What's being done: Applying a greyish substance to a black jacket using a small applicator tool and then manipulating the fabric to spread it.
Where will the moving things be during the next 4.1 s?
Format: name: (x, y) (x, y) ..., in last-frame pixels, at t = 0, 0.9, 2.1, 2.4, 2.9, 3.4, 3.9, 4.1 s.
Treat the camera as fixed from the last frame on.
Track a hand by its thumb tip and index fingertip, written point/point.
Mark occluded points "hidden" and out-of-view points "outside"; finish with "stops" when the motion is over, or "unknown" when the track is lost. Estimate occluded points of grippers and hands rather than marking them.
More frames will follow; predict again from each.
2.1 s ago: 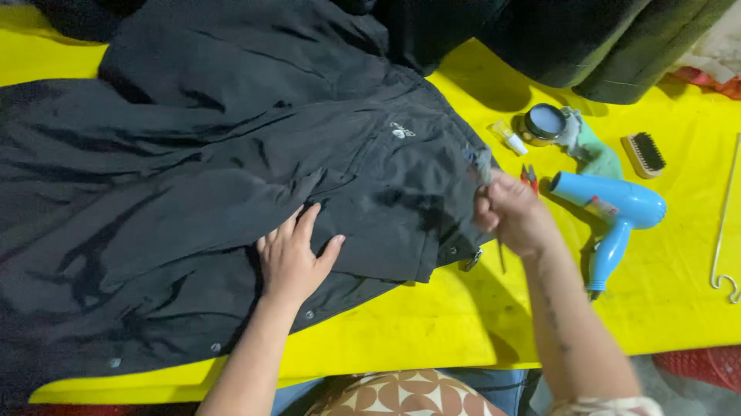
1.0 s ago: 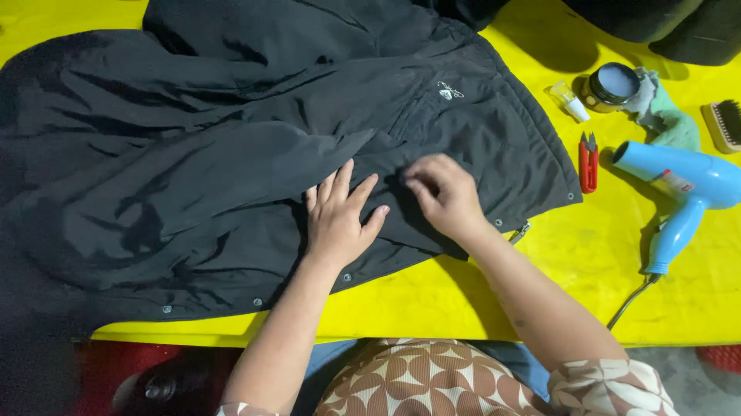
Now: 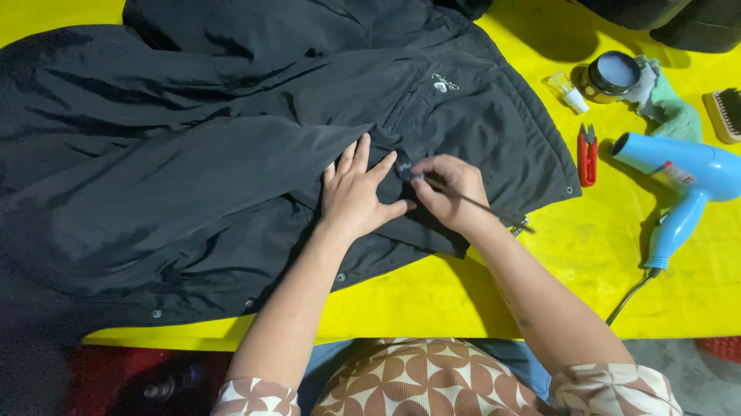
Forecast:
thin stick applicator with grey cloth wad: (446, 190) (450, 190) (480, 174) (453, 181) (454, 151) (457, 157) (458, 145) (467, 130)
left hand: (407, 203)/(392, 154) (415, 222)/(397, 158) (413, 226)/(398, 154) (415, 223)/(390, 153) (416, 217)/(388, 152) (419, 214)/(391, 152) stops
right hand: (413, 180)/(413, 170) (415, 194)/(411, 185) (446, 190)/(444, 177) (414, 181)/(414, 167) (414, 170)/(420, 153) (414, 167)/(418, 156) (415, 164)/(423, 150) (434, 138)/(441, 125)

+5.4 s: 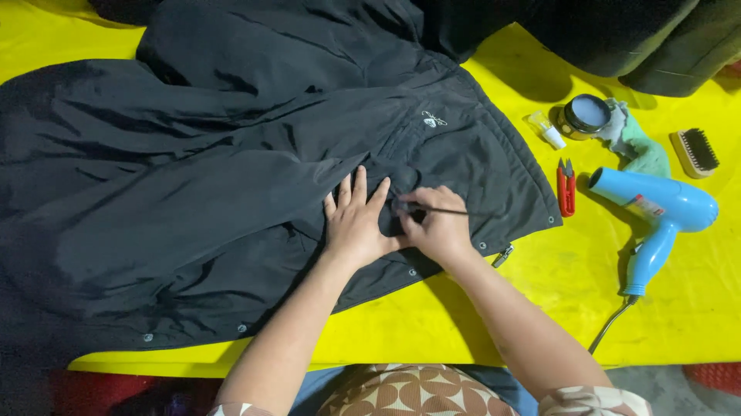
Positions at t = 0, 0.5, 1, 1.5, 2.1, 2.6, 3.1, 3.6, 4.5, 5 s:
thin stick applicator with grey cloth wad: (433, 209) (433, 217) (484, 178) (487, 177) (504, 177) (498, 182) (477, 195) (431, 175) (435, 193) (497, 162)
left hand: (413, 239)/(386, 181) (410, 241)/(386, 181) (417, 239)/(386, 180) (415, 234)/(401, 186) (404, 226)/(394, 196) (404, 226)/(395, 195) (411, 208)/(395, 179) (413, 211)/(394, 167) (412, 218)/(390, 169) (418, 216)/(391, 169)
right hand: (403, 214)/(401, 204) (409, 221)/(407, 212) (436, 171)/(447, 159) (444, 169)/(451, 158) (471, 161)/(475, 152) (459, 169)/(470, 154) (440, 179)/(447, 160) (415, 171)/(413, 168) (409, 199)/(412, 182) (454, 151)/(465, 139)

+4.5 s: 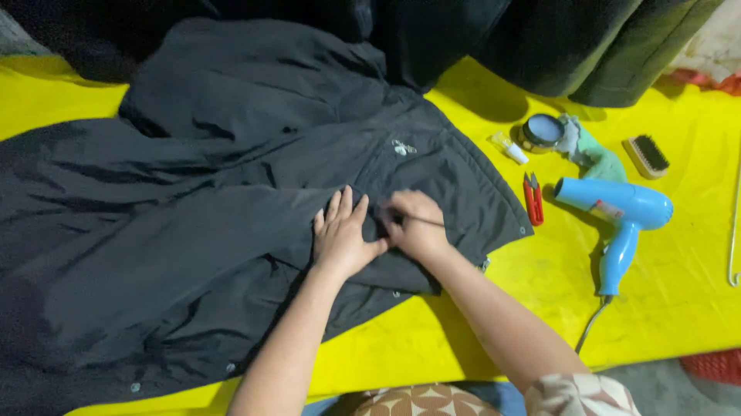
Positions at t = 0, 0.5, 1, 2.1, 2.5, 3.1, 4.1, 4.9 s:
thin stick applicator with grey cloth wad: (410, 216) (462, 183) (399, 199) (409, 235) (422, 199) (413, 244) (409, 233) (405, 211)
black jacket: (245, 214) (249, 216) (266, 207) (248, 205) (245, 206) stops
left hand: (388, 243)/(364, 197) (393, 240)/(364, 198) (392, 244)/(367, 210) (371, 243)/(365, 201) (393, 246)/(365, 206) (388, 240)/(364, 201) stops
right hand: (386, 224)/(387, 208) (421, 176)/(431, 164) (380, 205)/(380, 201) (369, 239)/(378, 235) (378, 201)/(388, 196) (384, 235)/(390, 226) (380, 227)/(380, 218) (376, 210)/(384, 205)

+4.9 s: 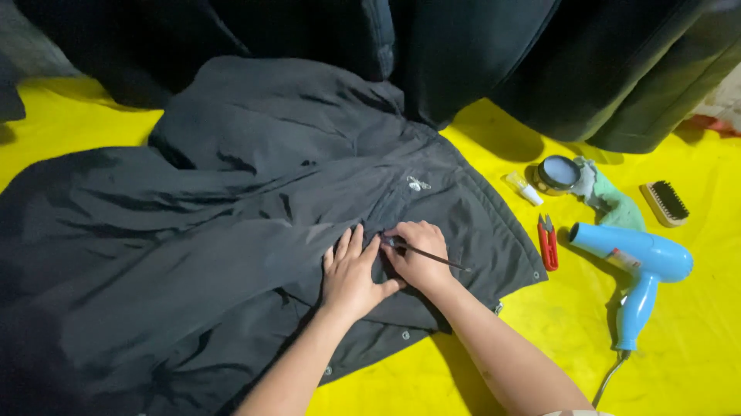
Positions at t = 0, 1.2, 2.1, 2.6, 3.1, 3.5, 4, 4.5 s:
thin stick applicator with grey cloth wad: (417, 251) (421, 246) (430, 250) (419, 261) (413, 265) (420, 275) (413, 283) (413, 281)
left hand: (397, 282)/(376, 238) (398, 284)/(378, 237) (404, 287)/(376, 238) (399, 287)/(377, 239) (395, 297)/(380, 244) (399, 302)/(382, 244) (394, 305)/(385, 248) (395, 311)/(387, 251)
right hand: (388, 248)/(396, 243) (394, 244)/(397, 235) (397, 242)/(403, 230) (387, 258)/(387, 249) (384, 262)/(382, 257) (392, 276)/(390, 274) (387, 281)/(384, 273) (382, 281)/(380, 275)

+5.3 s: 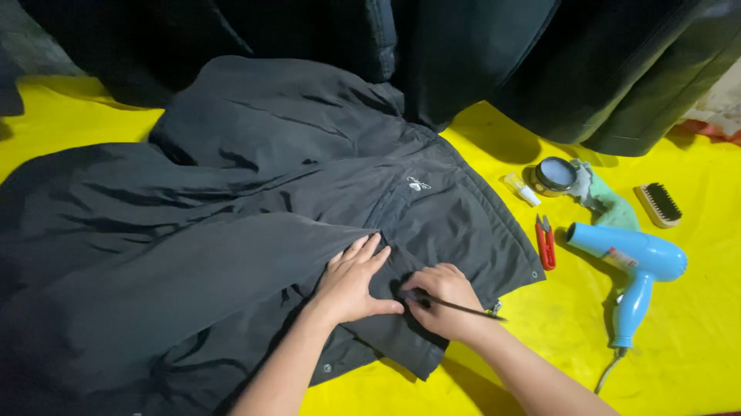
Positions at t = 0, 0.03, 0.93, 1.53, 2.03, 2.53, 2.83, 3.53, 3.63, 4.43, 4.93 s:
thin stick applicator with grey cloth wad: (442, 303) (436, 297) (434, 295) (434, 289) (423, 272) (422, 254) (446, 281) (415, 302) (402, 275) (400, 277) (386, 265)
left hand: (401, 305)/(387, 247) (399, 305)/(387, 247) (403, 314)/(384, 249) (399, 309)/(383, 245) (396, 299)/(381, 246) (393, 301)/(380, 246) (378, 270)/(382, 246) (369, 263)/(380, 243) (367, 265)/(376, 244) (360, 261)/(373, 241) (365, 249)/(372, 239)
right hand: (409, 297)/(405, 288) (409, 295)/(405, 286) (405, 285)/(404, 279) (415, 294)/(412, 284) (401, 284)/(398, 275) (389, 268)/(392, 263) (412, 296)/(417, 286) (393, 308)/(394, 298) (381, 290)/(376, 281) (374, 289)/(374, 282) (370, 282)/(376, 277)

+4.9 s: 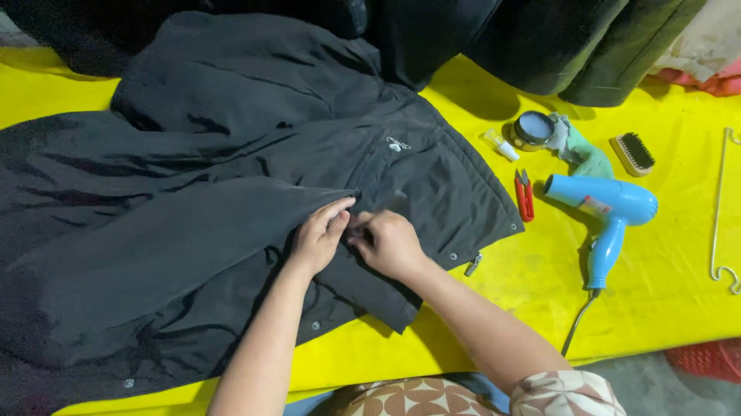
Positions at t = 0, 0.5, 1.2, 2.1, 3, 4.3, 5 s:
thin stick applicator with grey cloth wad: (368, 223) (379, 218) (411, 252) (394, 219) (407, 240) (391, 237) (386, 264)
left hand: (346, 209)/(354, 199) (347, 209)/(357, 201) (348, 232)/(360, 216) (370, 258)/(359, 210) (375, 262)/(357, 194) (347, 219)/(355, 199) (331, 233)/(358, 211)
right hand: (354, 241)/(359, 235) (355, 237)/(358, 229) (377, 261)/(377, 252) (367, 236)/(364, 225) (373, 263)/(399, 271) (349, 249)/(347, 242) (360, 257)/(353, 249)

